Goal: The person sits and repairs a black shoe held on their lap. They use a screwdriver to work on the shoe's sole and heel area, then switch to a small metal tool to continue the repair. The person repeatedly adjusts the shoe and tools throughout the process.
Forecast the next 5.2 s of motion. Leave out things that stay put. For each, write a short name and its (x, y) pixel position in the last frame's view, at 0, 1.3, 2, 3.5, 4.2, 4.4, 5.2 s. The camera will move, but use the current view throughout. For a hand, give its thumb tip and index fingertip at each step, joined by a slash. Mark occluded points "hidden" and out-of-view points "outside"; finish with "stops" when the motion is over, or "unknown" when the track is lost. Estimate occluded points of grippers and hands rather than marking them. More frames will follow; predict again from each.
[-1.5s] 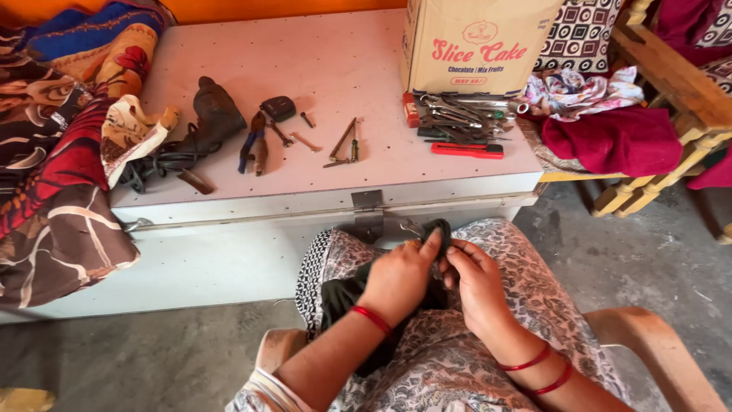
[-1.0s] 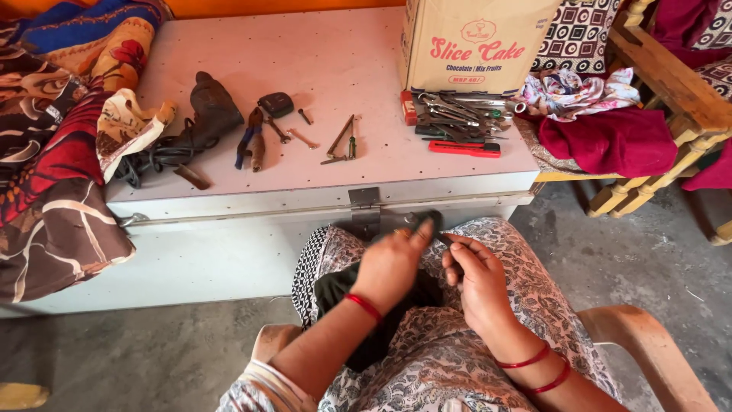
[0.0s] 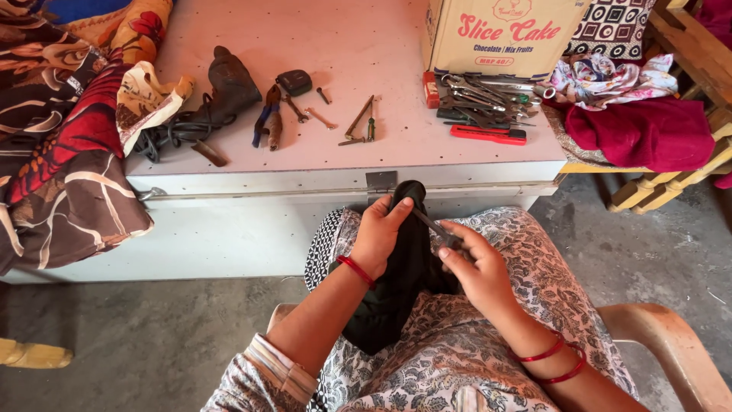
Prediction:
black cloth: (395, 280) (394, 304) (394, 302) (390, 275) (361, 274) (398, 313) (391, 281)
steel open-end spanner: (433, 227) (435, 208) (442, 230) (441, 205) (430, 206) (433, 213) (437, 229)
left hand: (407, 201)/(416, 202) (436, 237)/(460, 218) (419, 226)/(429, 199) (466, 271)/(478, 213) (446, 248)/(446, 198) (435, 242)/(451, 211) (390, 207)/(390, 181)
right hand: (443, 252)/(441, 227) (462, 245)/(455, 235) (458, 247)/(453, 231) (463, 230)/(457, 235) (460, 236)/(451, 239) (457, 235)/(447, 247) (456, 244)/(447, 236)

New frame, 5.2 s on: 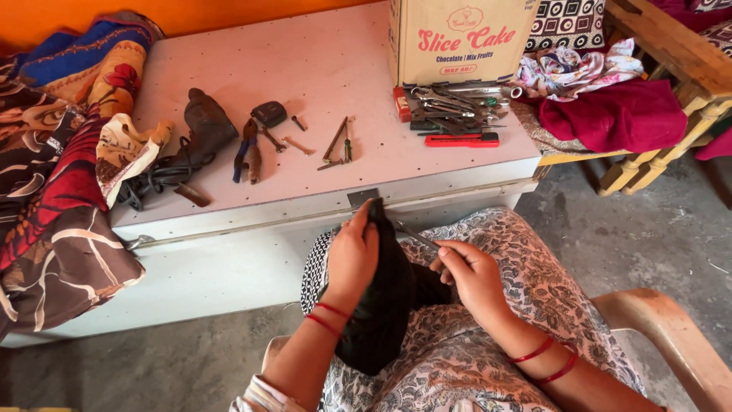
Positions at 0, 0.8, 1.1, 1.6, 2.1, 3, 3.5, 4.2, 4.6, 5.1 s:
black cloth: (383, 298) (386, 307) (385, 303) (400, 313) (396, 327) (401, 316) (403, 324) (400, 312) (407, 310) (408, 315)
steel open-end spanner: (423, 239) (418, 259) (410, 256) (412, 232) (457, 249) (435, 243) (439, 255) (432, 251) (437, 257) (441, 258)
left hand: (372, 225)/(370, 199) (399, 236)/(392, 234) (377, 214)/(372, 219) (417, 235)/(426, 243) (451, 274)/(439, 285) (404, 237)/(405, 221) (415, 256)/(430, 231) (398, 247)/(405, 226) (405, 250)/(414, 234) (415, 254)/(423, 242)
right hand: (443, 252)/(433, 245) (429, 272)/(421, 246) (425, 271)/(421, 269) (430, 266)/(427, 251) (470, 236)/(464, 235) (452, 259)/(443, 248) (449, 265)/(449, 238) (448, 266)/(437, 247) (449, 266)/(441, 243) (451, 267)/(446, 239)

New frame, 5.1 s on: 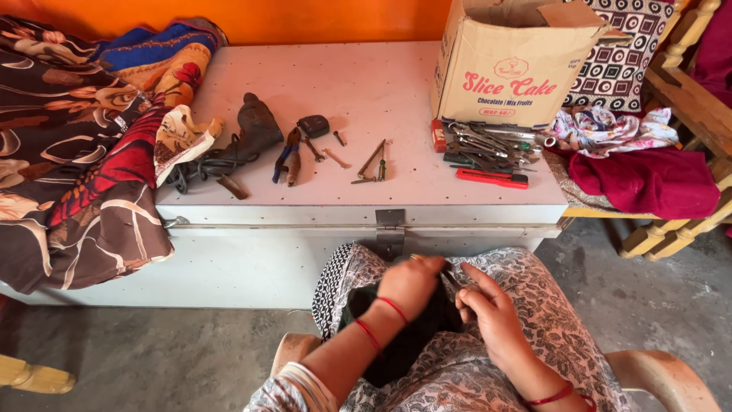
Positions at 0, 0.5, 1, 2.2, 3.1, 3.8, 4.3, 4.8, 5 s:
black cloth: (414, 332) (412, 340) (412, 338) (370, 310) (398, 319) (402, 321) (412, 336) (387, 317) (404, 312)
steel open-end spanner: (454, 283) (474, 271) (457, 287) (459, 281) (446, 276) (436, 287) (446, 281) (449, 287) (447, 260)
left hand: (429, 274)/(439, 265) (437, 279)/(442, 257) (435, 280)/(447, 257) (446, 297)/(456, 277) (401, 259)/(407, 248) (427, 245)/(416, 265) (441, 263)/(433, 259) (374, 224)/(387, 249) (402, 243)/(409, 243)
right hand: (463, 292)/(461, 265) (480, 283)/(473, 267) (464, 292)/(464, 262) (465, 291)/(462, 264) (460, 294)/(457, 268) (446, 295)/(437, 283) (451, 293)/(446, 278) (459, 287)/(451, 272) (462, 282)/(459, 262)

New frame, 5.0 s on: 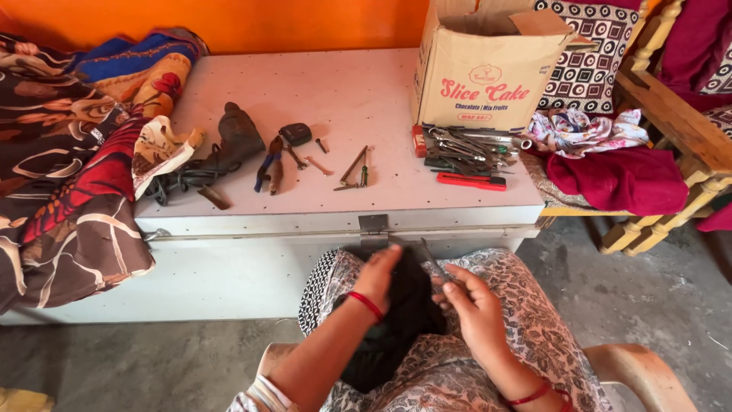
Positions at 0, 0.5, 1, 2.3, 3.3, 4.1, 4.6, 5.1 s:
black cloth: (395, 318) (405, 327) (394, 334) (367, 310) (400, 332) (401, 334) (398, 328) (395, 327)
steel open-end spanner: (436, 265) (456, 267) (493, 249) (460, 284) (454, 284) (453, 282) (442, 275) (441, 282)
left hand: (392, 249)/(399, 250) (420, 257)/(423, 263) (425, 285)/(431, 272) (431, 291)/(450, 266) (421, 275)/(435, 258) (423, 277)/(437, 263) (404, 261)/(420, 248) (414, 255)/(413, 252)
right hand: (450, 287)/(447, 268) (458, 276)/(453, 269) (520, 249)/(511, 252) (458, 288)/(452, 284) (459, 291)/(453, 282) (459, 289)/(454, 281) (462, 287)/(456, 281) (457, 291)/(451, 287)

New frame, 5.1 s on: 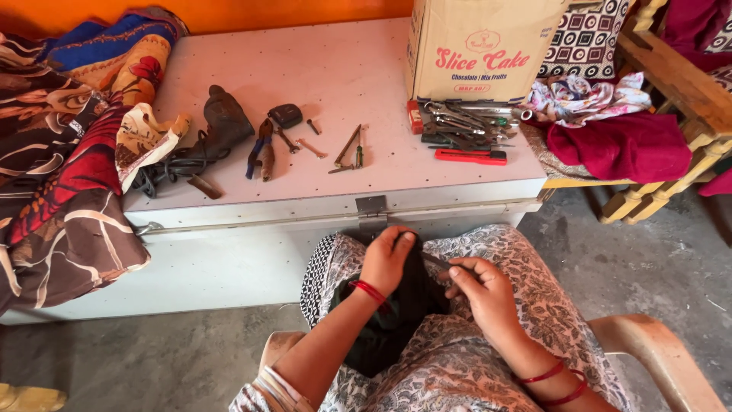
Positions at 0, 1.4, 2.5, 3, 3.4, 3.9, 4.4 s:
black cloth: (395, 311) (394, 280) (384, 235) (381, 215) (380, 218) (381, 224) (376, 257)
steel open-end spanner: (438, 263) (416, 208) (450, 101) (464, 110) hidden hidden hidden
green-handled screwdriver: (359, 150) (359, 150) (359, 150) (359, 150) (359, 150) (353, 134) (395, 164)
left hand: (409, 237)/(408, 234) (424, 221)/(422, 214) (373, 220)/(381, 205) (367, 187)/(369, 177) (370, 183)/(369, 181) (375, 186)/(373, 188) (380, 209)/(373, 199)
right hand: (455, 271)/(449, 267) (416, 199)/(414, 204) (455, 105)/(453, 105) (463, 110)/(465, 110) (436, 98)/(440, 94) (343, 139)/(349, 138) (393, 165)/(394, 157)

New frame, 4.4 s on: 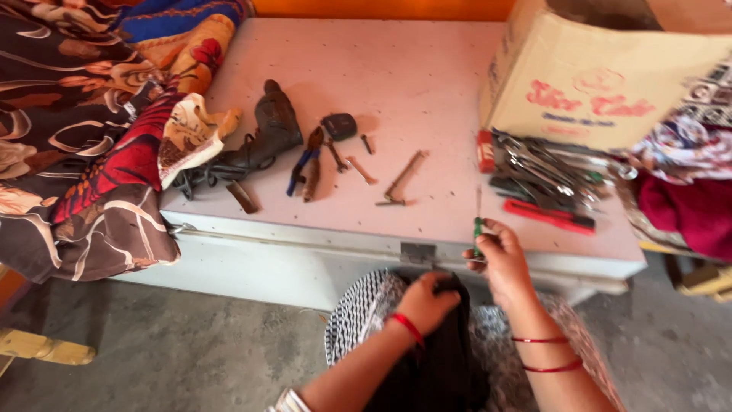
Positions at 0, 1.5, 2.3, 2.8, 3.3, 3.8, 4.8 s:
black cloth: (440, 349) outside outside (441, 408) outside outside outside
green-handled screwdriver: (478, 225) outside outside outside outside outside outside
left hand: (456, 292)/(447, 271) (442, 368)/(442, 365) (480, 356)/(484, 352) (430, 312)/(436, 309) (485, 359)/(489, 359) (462, 340)/(459, 334) (488, 365)/(492, 362)
right hand: (481, 237)/(482, 225) outside/(451, 402) (510, 399)/(493, 399) (503, 408)/outside (501, 406)/(490, 408) (511, 402)/(493, 411) (512, 405)/outside

